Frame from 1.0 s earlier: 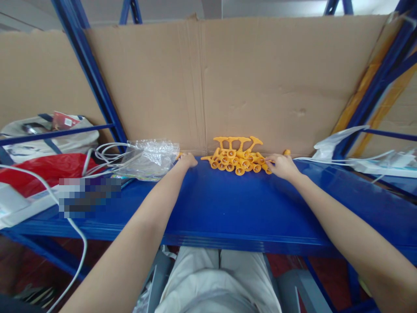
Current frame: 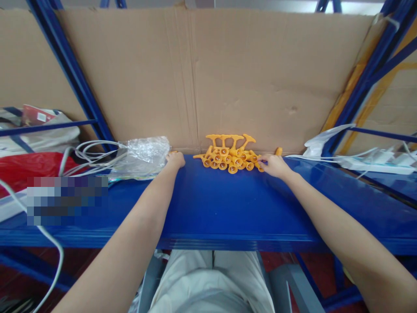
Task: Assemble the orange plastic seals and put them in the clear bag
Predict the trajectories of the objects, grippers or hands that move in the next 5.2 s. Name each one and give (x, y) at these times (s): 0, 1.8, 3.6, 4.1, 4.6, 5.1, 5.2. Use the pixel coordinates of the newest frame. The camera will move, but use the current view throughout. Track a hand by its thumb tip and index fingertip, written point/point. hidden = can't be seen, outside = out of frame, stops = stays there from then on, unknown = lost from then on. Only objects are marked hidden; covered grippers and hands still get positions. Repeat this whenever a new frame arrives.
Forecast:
orange T-handle with metal spring: hidden hidden (188, 150) (193, 152) (206, 155) (211, 161) (211, 161)
orange plastic sleeve: (279, 152) (279, 152) hidden hidden (249, 144) (241, 159) (240, 160)

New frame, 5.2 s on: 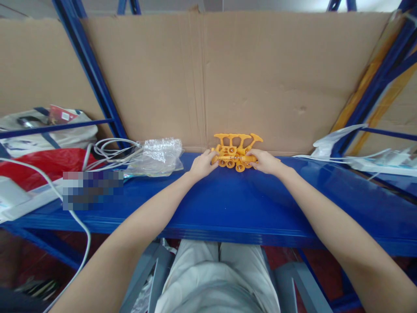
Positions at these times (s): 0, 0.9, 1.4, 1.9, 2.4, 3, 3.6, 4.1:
orange plastic sleeve: (248, 158) (243, 159) (242, 159) (242, 160) (242, 160) (237, 158) stops
right hand: (249, 162)/(244, 158) (244, 162)/(237, 158) (244, 162)/(236, 158) (243, 163)/(235, 158) (241, 163)/(234, 159) (239, 162)/(239, 155) (237, 161)/(238, 158) (237, 163)/(237, 154)

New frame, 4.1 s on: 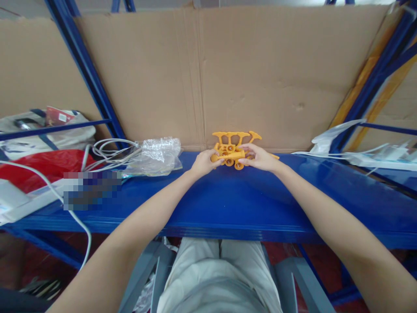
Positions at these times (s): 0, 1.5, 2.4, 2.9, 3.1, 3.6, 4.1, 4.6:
right hand: (235, 161)/(236, 152) (237, 160)/(236, 159) (237, 162)/(234, 161) (237, 163)/(237, 166) (237, 165)/(238, 167) (235, 165)/(234, 164) (236, 164)/(233, 163) (235, 164)/(237, 166)

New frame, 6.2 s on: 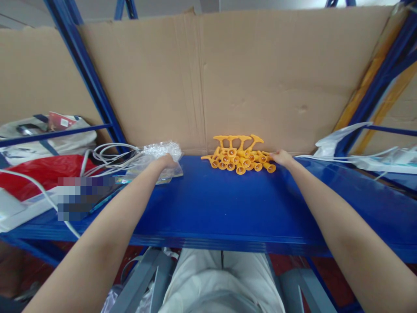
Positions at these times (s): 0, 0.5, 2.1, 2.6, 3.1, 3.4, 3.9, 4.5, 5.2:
orange T-handle with metal spring: hidden hidden hidden (273, 155) (272, 155) (273, 138) (240, 139) (221, 160) (222, 155)
orange plastic sleeve: hidden hidden hidden (285, 155) (283, 155) (288, 142) (259, 139) (238, 154) (242, 152)
clear plastic bag: (166, 155) (176, 148) (202, 172) (201, 172) (194, 174) (189, 175) (190, 177) (188, 176) (191, 188)

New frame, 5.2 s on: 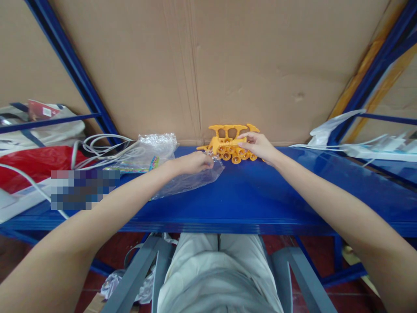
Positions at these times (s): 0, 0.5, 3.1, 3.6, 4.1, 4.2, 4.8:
orange T-handle with metal spring: (218, 144) (205, 166) (171, 169) (176, 171) stops
orange plastic sleeve: (237, 142) (224, 155) (192, 168) (191, 170) stops
clear plastic bag: (187, 177) (191, 179) (197, 163) (200, 163) (204, 164) (203, 164) (206, 167)
left hand: (206, 166)/(208, 172) (212, 158)/(220, 157) (177, 156)/(179, 157) (187, 147)/(185, 138) (190, 148)/(188, 143) (190, 149)/(188, 144) (193, 151)/(191, 147)
right hand: (234, 144)/(235, 141) (222, 160)/(219, 157) (194, 176)/(194, 173) (197, 176)/(188, 169) (238, 145)/(232, 148) (248, 141)/(242, 141) (262, 151)/(256, 147)

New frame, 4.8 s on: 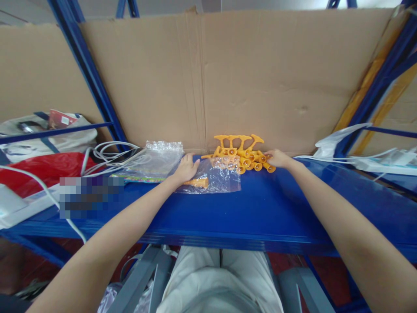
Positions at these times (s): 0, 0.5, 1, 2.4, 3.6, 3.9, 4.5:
assembled orange T-shaped seal: (264, 156) (263, 157) (276, 153) (222, 179) (209, 173) (207, 173) (204, 171)
left hand: (198, 160)/(196, 155) (198, 161)/(196, 156) (198, 161)/(195, 156) (201, 160)/(200, 156) (203, 160)/(206, 157) (198, 156)/(204, 155) (194, 151)/(204, 154)
right hand: (267, 161)/(260, 157) (258, 160)/(261, 159) (278, 153)/(277, 150) (230, 181)/(226, 179) (211, 174)/(204, 175) (208, 177)/(200, 173) (213, 177)/(208, 167)

